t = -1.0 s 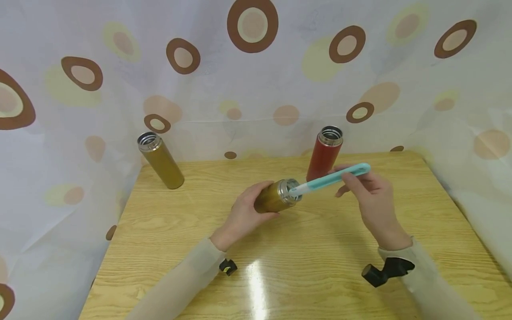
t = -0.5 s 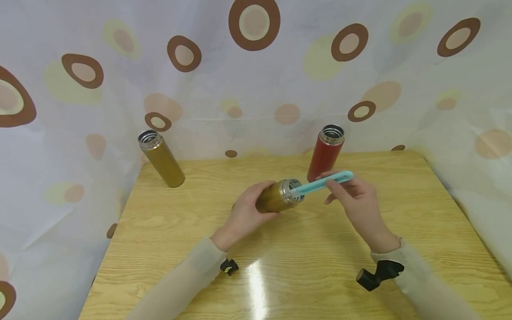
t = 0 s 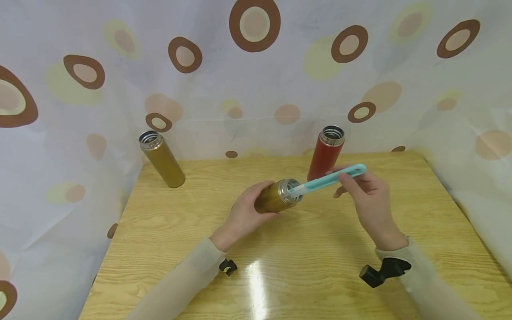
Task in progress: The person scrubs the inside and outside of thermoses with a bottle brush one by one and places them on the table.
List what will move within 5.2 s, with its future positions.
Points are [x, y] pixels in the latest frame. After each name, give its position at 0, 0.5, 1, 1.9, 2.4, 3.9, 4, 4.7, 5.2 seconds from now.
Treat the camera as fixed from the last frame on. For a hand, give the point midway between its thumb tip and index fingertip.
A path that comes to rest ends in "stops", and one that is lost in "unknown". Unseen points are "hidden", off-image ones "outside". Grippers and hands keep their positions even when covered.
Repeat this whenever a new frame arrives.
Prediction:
bottle brush with yellow sponge and teal handle: [306, 187] [298, 192] [309, 187] [305, 190] [300, 192] [303, 189] [309, 186] [318, 183] [322, 182]
right hand: [339, 173] [324, 181] [345, 172] [343, 176] [333, 179] [328, 178] [335, 174] [346, 169] [351, 167]

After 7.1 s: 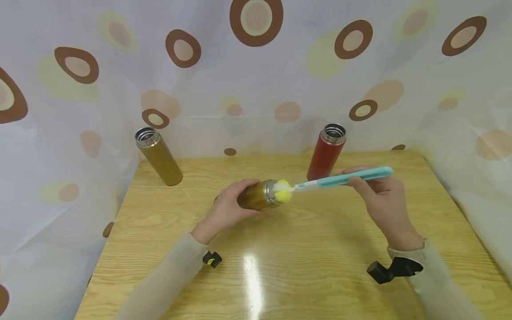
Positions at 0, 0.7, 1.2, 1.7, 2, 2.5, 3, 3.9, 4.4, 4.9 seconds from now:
gold thermos: [251, 196] [253, 197] [259, 198] [252, 196] [251, 196] [246, 197] [243, 195] [235, 194] [234, 193] [239, 191]
bottle brush with yellow sponge and teal handle: [318, 183] [310, 186] [306, 188] [319, 183] [322, 182] [325, 181] [328, 178] [331, 179] [341, 175] [353, 172]
left hand: [266, 197] [265, 198] [271, 198] [267, 196] [265, 196] [260, 197] [257, 196] [252, 195] [251, 192] [250, 184]
right hand: [349, 174] [338, 178] [331, 179] [352, 173] [356, 172] [359, 169] [361, 165] [367, 169] [379, 166] [392, 160]

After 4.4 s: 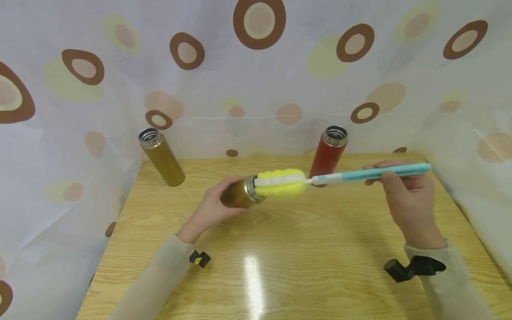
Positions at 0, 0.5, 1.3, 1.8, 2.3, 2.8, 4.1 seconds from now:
gold thermos: [236, 194] [240, 192] [256, 198] [260, 195] [262, 193] [260, 189] [257, 185]
bottle brush with yellow sponge and teal handle: [342, 177] [354, 174] [345, 170] [340, 177] [338, 173] [335, 180] [330, 187]
left hand: [252, 193] [252, 185] [258, 182] [260, 177] [263, 177] [261, 173] [258, 170]
right hand: [380, 168] [393, 163] [380, 158] [372, 164] [373, 162] [366, 168] [361, 172]

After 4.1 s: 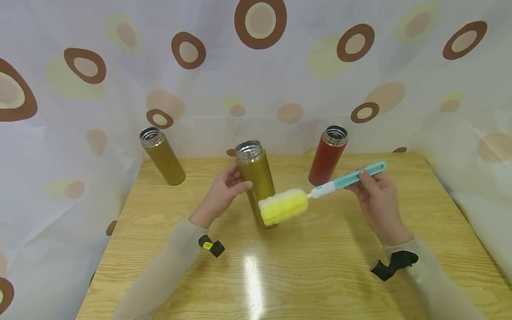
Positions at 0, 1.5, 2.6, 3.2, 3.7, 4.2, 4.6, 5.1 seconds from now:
gold thermos: [258, 184] [258, 186] [258, 184] [258, 186] [252, 183] [250, 180] [248, 173] [249, 172]
bottle brush with yellow sponge and teal handle: [330, 186] [336, 186] [333, 194] [336, 179] [352, 185] [342, 169] [321, 179] [311, 176]
left hand: [259, 169] [261, 175] [258, 172] [257, 173] [250, 170] [250, 171] [247, 167] [248, 167]
right hand: [361, 172] [369, 171] [365, 175] [370, 167] [389, 173] [378, 170] [355, 182] [345, 188]

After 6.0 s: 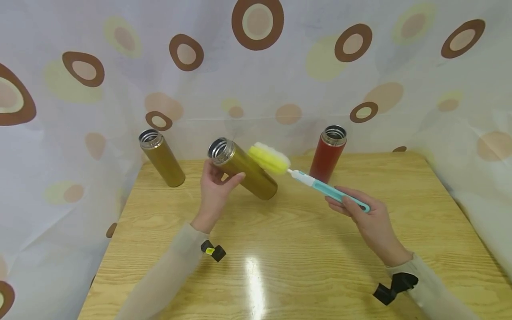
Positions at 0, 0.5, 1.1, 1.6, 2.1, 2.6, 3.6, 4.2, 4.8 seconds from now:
bottle brush with yellow sponge and teal handle: [310, 181] [309, 178] [312, 182] [310, 187] [308, 183] [312, 180] [307, 183] [310, 182] [322, 190]
left hand: [242, 165] [245, 167] [243, 168] [244, 167] [244, 167] [244, 168] [250, 171] [251, 170] [246, 165]
right hand: [342, 192] [342, 190] [337, 199] [334, 206] [336, 200] [341, 194] [335, 199] [338, 199] [349, 199]

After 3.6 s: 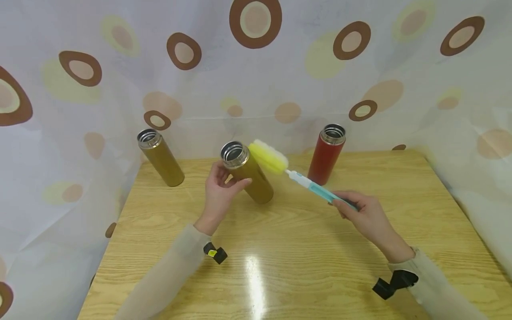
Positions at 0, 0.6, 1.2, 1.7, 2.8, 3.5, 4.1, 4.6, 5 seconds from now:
gold thermos: [247, 172] [249, 172] [245, 173] [238, 168] [246, 177] [250, 182] [252, 185] [249, 180] [250, 180]
bottle brush with yellow sponge and teal handle: [306, 182] [309, 181] [321, 188] [319, 195] [313, 206] [310, 204] [311, 203] [311, 212] [313, 206]
left hand: [249, 171] [250, 170] [245, 165] [237, 161] [246, 168] [251, 173] [253, 176] [251, 172] [251, 172]
right hand: [334, 197] [338, 197] [348, 197] [346, 203] [342, 207] [341, 202] stops

